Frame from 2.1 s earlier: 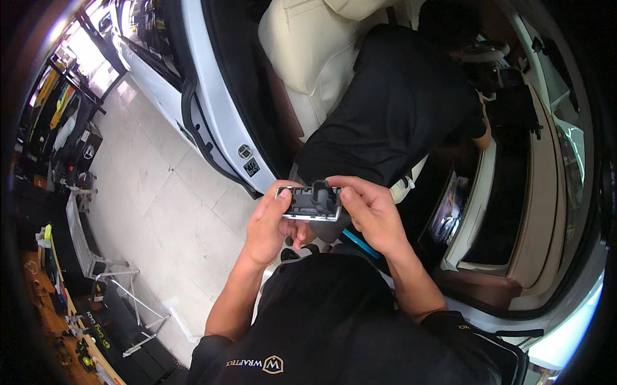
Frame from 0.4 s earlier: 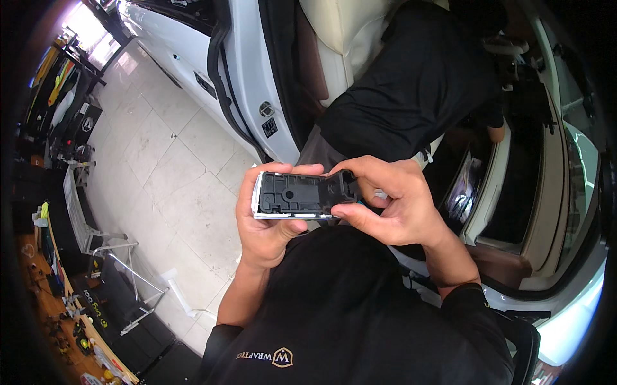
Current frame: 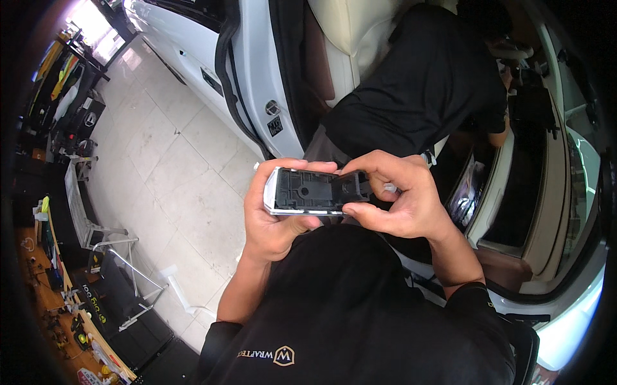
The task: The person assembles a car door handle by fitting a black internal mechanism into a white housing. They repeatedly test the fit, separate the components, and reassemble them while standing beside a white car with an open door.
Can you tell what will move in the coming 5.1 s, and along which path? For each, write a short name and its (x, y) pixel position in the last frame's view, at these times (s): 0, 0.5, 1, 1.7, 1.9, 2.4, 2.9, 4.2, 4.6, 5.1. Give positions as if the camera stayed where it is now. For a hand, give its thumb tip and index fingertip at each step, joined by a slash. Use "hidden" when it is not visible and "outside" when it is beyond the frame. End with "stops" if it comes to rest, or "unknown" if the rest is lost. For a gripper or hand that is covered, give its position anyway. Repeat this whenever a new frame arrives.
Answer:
white and chrome handle housing: (299, 193) (296, 194) (298, 203) (299, 191) (296, 188) (302, 193) (308, 200) (304, 215) (286, 214) (253, 231)
black handle mechanism: (323, 191) (324, 194) (325, 204) (326, 205) (324, 203) (330, 210) (333, 217) (325, 242) (312, 230) (366, 228)
left hand: (323, 228)/(302, 163) (328, 226)/(308, 166) (330, 230)/(309, 179) (318, 200)/(300, 168) (316, 194)/(297, 162) (316, 203)/(298, 178) (324, 208)/(308, 183) (306, 244)/(284, 205) (305, 238)/(279, 196) (265, 274)/(232, 214)
right hand: (349, 212)/(348, 175) (347, 218)/(347, 178) (338, 221)/(339, 187) (335, 223)/(340, 189) (333, 221)/(340, 189) (335, 226)/(344, 195) (340, 238)/(347, 211) (338, 264)/(342, 235) (324, 253)/(328, 220) (359, 260)/(378, 220)

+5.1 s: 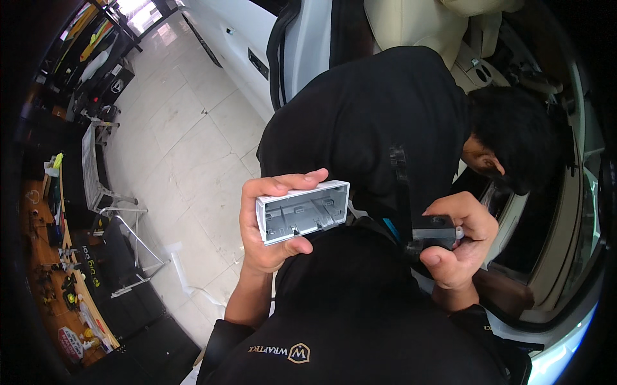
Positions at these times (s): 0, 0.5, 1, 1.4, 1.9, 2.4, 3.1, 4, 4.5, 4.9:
white and chrome handle housing: (303, 212) (312, 214) (314, 213) (313, 214) (326, 198) (416, 174) (341, 184) (376, 232) (393, 226) (385, 220)
black handle mechanism: (416, 223) (357, 222) (339, 212) (341, 209) (350, 195) (436, 183) (341, 195) (374, 243) (394, 239) (386, 232)
left hand: (308, 258)/(282, 191) (342, 256)/(303, 207) (348, 222)/(317, 206) (356, 222)/(318, 198) (357, 217)/(324, 182) (422, 196)/(429, 144) (336, 203)/(365, 185) (374, 245)/(377, 235) (393, 240)/(397, 233) (387, 236)/(388, 226)
right hand: (408, 253)/(427, 218) (347, 243)/(375, 228) (325, 226)/(350, 224) (328, 218)/(349, 221) (344, 209)/(362, 211) (437, 182)/(434, 187) (401, 214)/(385, 211) (405, 221)/(405, 217) (438, 138)/(439, 135) (442, 145)/(444, 138)

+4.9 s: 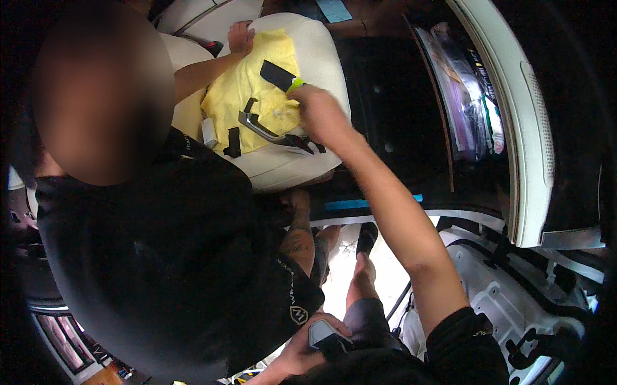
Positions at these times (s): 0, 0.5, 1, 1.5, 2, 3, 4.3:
white and chrome handle housing: (324, 334) (291, 341) (308, 332) (294, 347) (283, 359) outside outside
black handle mechanism: (335, 346) (303, 350) (298, 358) (294, 365) (290, 372) outside outside
second white and chrome handle housing: (209, 133) (209, 133) (209, 133) (207, 122) (241, 93) outside outside
second black handle mechanism: (232, 142) (232, 142) (234, 131) (231, 127) (237, 263) outside outside
left hand: (334, 355)/(339, 326) (302, 355)/(306, 336) (319, 311)/(314, 288) (259, 30)/(253, 20) (289, 374)/(296, 353) outside outside
right hand: (304, 110)/(294, 100) (290, 184)/(285, 175) (232, 159)/(228, 143) (206, 136)/(209, 128) (245, 97)/(252, 105) outside outside

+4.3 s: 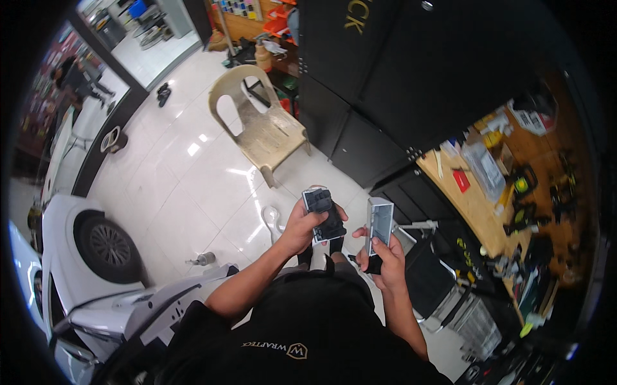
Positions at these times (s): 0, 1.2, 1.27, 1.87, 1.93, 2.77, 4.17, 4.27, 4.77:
white and chrome handle housing: (318, 210) (149, 243) (148, 244) (128, 270) (130, 273) (133, 288) (134, 278) (128, 277) (133, 274)
black handle mechanism: (326, 216) (138, 239) (137, 242) (129, 283) (132, 285) (140, 297) (131, 286) (124, 278) (127, 289)
second white and chrome handle housing: (380, 224) (113, 223) (111, 226) (100, 268) (101, 271) (112, 284) (103, 287) (104, 284) (109, 295)
second black handle mechanism: (373, 264) (130, 216) (127, 217) (105, 246) (106, 248) (108, 261) (97, 269) (98, 267) (110, 270)
left hand: (325, 209)/(328, 192) (141, 236)/(143, 232) (140, 237)/(141, 237) (124, 272)/(125, 275) (126, 275)/(129, 279) (131, 293)/(138, 300) (124, 273)/(131, 280) (119, 272)/(125, 280) (129, 280)/(136, 281)
right hand: (374, 236)/(365, 226) (129, 214)/(132, 225) (124, 218)/(128, 229) (106, 263)/(113, 266) (106, 265)/(113, 268) (114, 277)/(120, 275) (107, 281)/(114, 285) (108, 280)/(114, 283) (114, 288)/(122, 293)

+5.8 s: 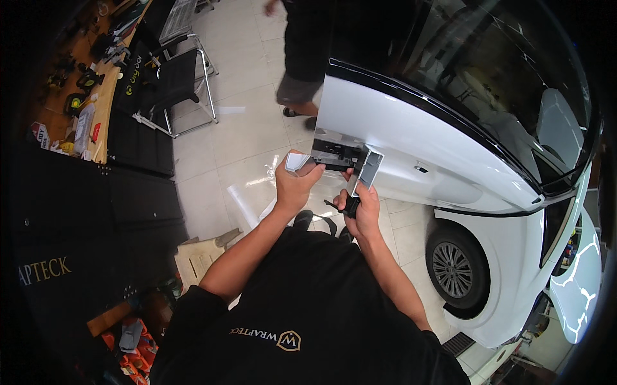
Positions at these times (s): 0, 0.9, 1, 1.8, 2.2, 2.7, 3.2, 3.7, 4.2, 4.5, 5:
second white and chrome handle housing: (365, 170) (364, 176) (365, 172) (366, 170) (367, 169) (365, 170) (364, 169) (366, 177) (335, 181) stops
second black handle mechanism: (349, 207) (345, 210) (346, 206) (346, 204) (346, 204) (337, 198) (338, 197) (344, 203) (371, 183) stops
left hand: (321, 166)/(311, 164) (325, 171)/(314, 168) (325, 168)/(314, 166) (328, 167)/(317, 163) (327, 167)/(318, 157) (327, 166)/(317, 156) (332, 166)/(315, 144) (328, 165)/(315, 150) (319, 168)/(311, 155) stops
right hand: (358, 180)/(349, 171) (355, 182)/(349, 174) (355, 181)/(349, 173) (355, 177)/(350, 170) (357, 177)/(350, 171) (356, 173)/(348, 170) (356, 173)/(349, 170) (360, 178)/(354, 173) (348, 190)/(345, 170) stops

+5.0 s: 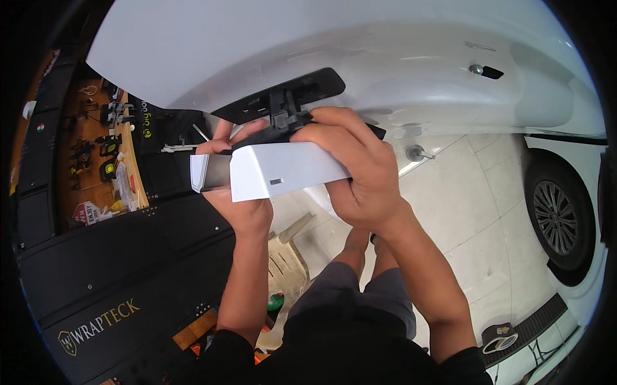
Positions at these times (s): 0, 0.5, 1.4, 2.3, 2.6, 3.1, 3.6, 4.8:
white and chrome handle housing: (209, 172) (213, 162) (226, 166) (221, 169) (202, 199) (199, 211) (227, 214) (136, 289)
black handle mechanism: (278, 125) (281, 127) (288, 125) (256, 147) (258, 193) (237, 243) (243, 201) (151, 302)
second white and chrome handle housing: (287, 168) (289, 185) (305, 179) (309, 142) (338, 201) (274, 243) (291, 198) (181, 380)
second black handle mechanism: (376, 132) (366, 131) (371, 122) (339, 193) (343, 266) (282, 299) (294, 272) (178, 354)
left hand: (257, 153)/(227, 143) (269, 143)/(227, 136) (284, 142)/(235, 138) (257, 159)/(233, 149) (240, 206)/(220, 190) (226, 243)/(214, 219) (208, 200)/(240, 185) (162, 331)/(128, 287)
right hand: (332, 161)/(303, 137) (332, 169)/(302, 141) (334, 160)/(304, 130) (333, 152)/(310, 121) (333, 219)/(313, 187) (269, 255)/(252, 232) (281, 221)/(264, 193) (195, 361)/(158, 332)

